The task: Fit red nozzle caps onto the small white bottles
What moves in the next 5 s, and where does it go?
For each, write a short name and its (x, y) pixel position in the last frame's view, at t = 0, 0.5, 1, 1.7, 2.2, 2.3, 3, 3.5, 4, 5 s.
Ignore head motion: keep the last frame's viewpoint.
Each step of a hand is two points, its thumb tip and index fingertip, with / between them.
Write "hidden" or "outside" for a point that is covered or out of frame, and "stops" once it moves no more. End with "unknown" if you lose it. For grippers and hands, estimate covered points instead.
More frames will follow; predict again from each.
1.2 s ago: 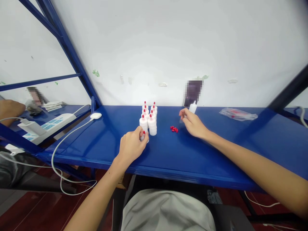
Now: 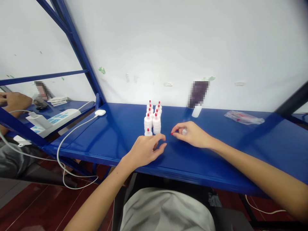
stack of white nozzle tops: (197, 111) (197, 111) (197, 111) (197, 111) (197, 111) (197, 111) (197, 109) (197, 113) (200, 120) (197, 121)
small red nozzle cap: (172, 134) hidden hidden hidden (142, 123) (144, 123) (149, 127) stops
left hand: (165, 146)/(164, 143) (170, 148)/(170, 147) (171, 150)/(170, 152) (171, 151)/(173, 151) (145, 125)/(143, 125) (145, 125)/(143, 125) (149, 130)/(149, 130) (162, 146)/(156, 150) (163, 145)/(159, 147) (180, 132)/(180, 132)
right hand: (174, 134)/(173, 136) (168, 150)/(172, 150) (169, 152)/(168, 146) (170, 153)/(174, 152) (192, 104)/(189, 106) (201, 93)/(199, 95) (197, 96)/(195, 96) (195, 103)/(195, 102) (194, 112)/(193, 115) (184, 119)/(183, 116)

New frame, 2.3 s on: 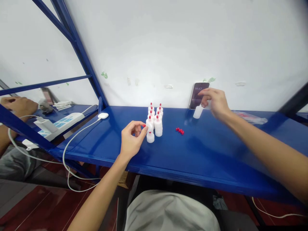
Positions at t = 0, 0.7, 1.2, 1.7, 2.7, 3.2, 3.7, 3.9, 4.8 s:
stack of white nozzle tops: (198, 112) (198, 111) (198, 115) (201, 121) (198, 123) (194, 125) (195, 126) (195, 127) hidden
small red nozzle cap: hidden hidden hidden hidden hidden (186, 123) (187, 125) (181, 124) (145, 118)
left hand: (147, 128)/(145, 128) (151, 132)/(151, 132) (165, 148)/(158, 152) (165, 147)/(162, 149) (182, 134)/(182, 133) (186, 127)/(186, 124) (188, 129)/(189, 126) (187, 132)/(190, 129) (148, 120)/(144, 121)
right hand: (201, 94)/(199, 97) (197, 98)/(196, 97) (196, 105)/(196, 104) (195, 114)/(194, 117) (185, 121)/(184, 118) (184, 128)/(187, 132) (188, 128)/(190, 134) (186, 128)/(190, 135) (185, 117)/(191, 127)

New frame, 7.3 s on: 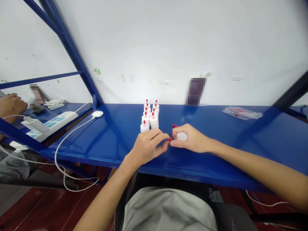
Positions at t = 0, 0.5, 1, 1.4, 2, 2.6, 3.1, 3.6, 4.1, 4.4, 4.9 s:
stack of white nozzle tops: (182, 136) (178, 140) (177, 141) (178, 142) (179, 138) (182, 132) (187, 123) (184, 126) (185, 126) (185, 124) (186, 140)
small red nozzle cap: (170, 139) (171, 141) (170, 142) (158, 132) (137, 115) (142, 119) stops
left hand: (167, 141)/(168, 140) (167, 142)/(169, 142) (168, 144)/(168, 142) (170, 145)/(172, 143) (141, 116)/(138, 116) (143, 121)/(143, 120) (145, 120)/(143, 120) (144, 121)/(144, 119) (144, 121)/(145, 119) (143, 121)/(143, 115) (173, 141)/(171, 137)
right hand: (169, 145)/(178, 144) (167, 146)/(176, 144) (166, 145)/(177, 145) (169, 146)/(178, 148) (172, 131)/(173, 139) (172, 131)/(175, 137) (179, 126)/(181, 127) (178, 128)/(179, 128) (179, 128)/(179, 128) (179, 127)/(179, 127) (171, 137)/(172, 139)

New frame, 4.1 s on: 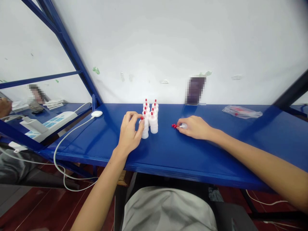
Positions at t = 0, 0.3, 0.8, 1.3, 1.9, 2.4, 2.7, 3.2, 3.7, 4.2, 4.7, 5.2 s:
stack of white nozzle tops: (184, 126) (184, 124) (185, 139) (178, 140) (180, 134) (185, 126) (185, 129) hidden hidden hidden hidden hidden
small red nozzle cap: hidden hidden (170, 138) (164, 137) (158, 137) (153, 132) (153, 132) (153, 132) (153, 132) hidden hidden hidden
small red nozzle cap: hidden hidden hidden hidden hidden (175, 127) (172, 135) (165, 133) (158, 131) (151, 129) (152, 129) (153, 129)
left hand: (143, 121)/(144, 119) (141, 121)/(141, 115) (172, 141)/(169, 136) (172, 144)/(175, 139) (162, 140)/(160, 142) (168, 143)/(164, 144) (171, 143)/(171, 136) (173, 148)/(173, 147) (173, 149)/(174, 148) (154, 132)/(153, 130) (159, 136)/(159, 128) (169, 146)/(170, 145)
right hand: (178, 128)/(179, 127) (178, 126)/(178, 127) (170, 137)/(171, 139) (167, 145)/(179, 145) (170, 136)/(180, 139) (179, 128)/(176, 126) (172, 135)/(173, 137) (169, 149)/(174, 150) (171, 150)/(166, 146) (177, 128)/(176, 125) (176, 128)/(175, 125) (175, 129)/(172, 126)

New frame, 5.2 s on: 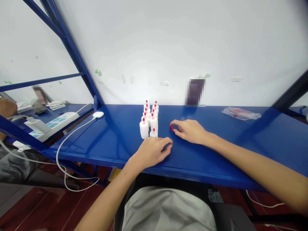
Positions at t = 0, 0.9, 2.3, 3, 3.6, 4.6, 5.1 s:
stack of white nozzle tops: hidden (185, 143) hidden hidden hidden (180, 138) (178, 142)
small red nozzle cap: (172, 129) (170, 141) hidden hidden (152, 125) (154, 127) (154, 127)
small red nozzle cap: hidden hidden (173, 129) (173, 129) (173, 129) (169, 134) (171, 139)
left hand: (169, 146)/(171, 145) (169, 142)/(172, 138) (171, 147)/(167, 151) (170, 145)/(172, 144) (154, 129)/(154, 128) (168, 140)/(170, 133) (169, 142)/(171, 137)
right hand: (175, 130)/(172, 127) (169, 141)/(171, 143) (169, 149)/(159, 140) (169, 146)/(164, 134) (182, 126)/(175, 118) (169, 134)/(170, 137) (168, 133)/(168, 141)

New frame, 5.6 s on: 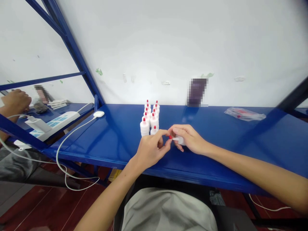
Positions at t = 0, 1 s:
small red nozzle cap: (171, 137) (178, 171)
right hand: (171, 128)/(169, 137) (169, 134)/(169, 140)

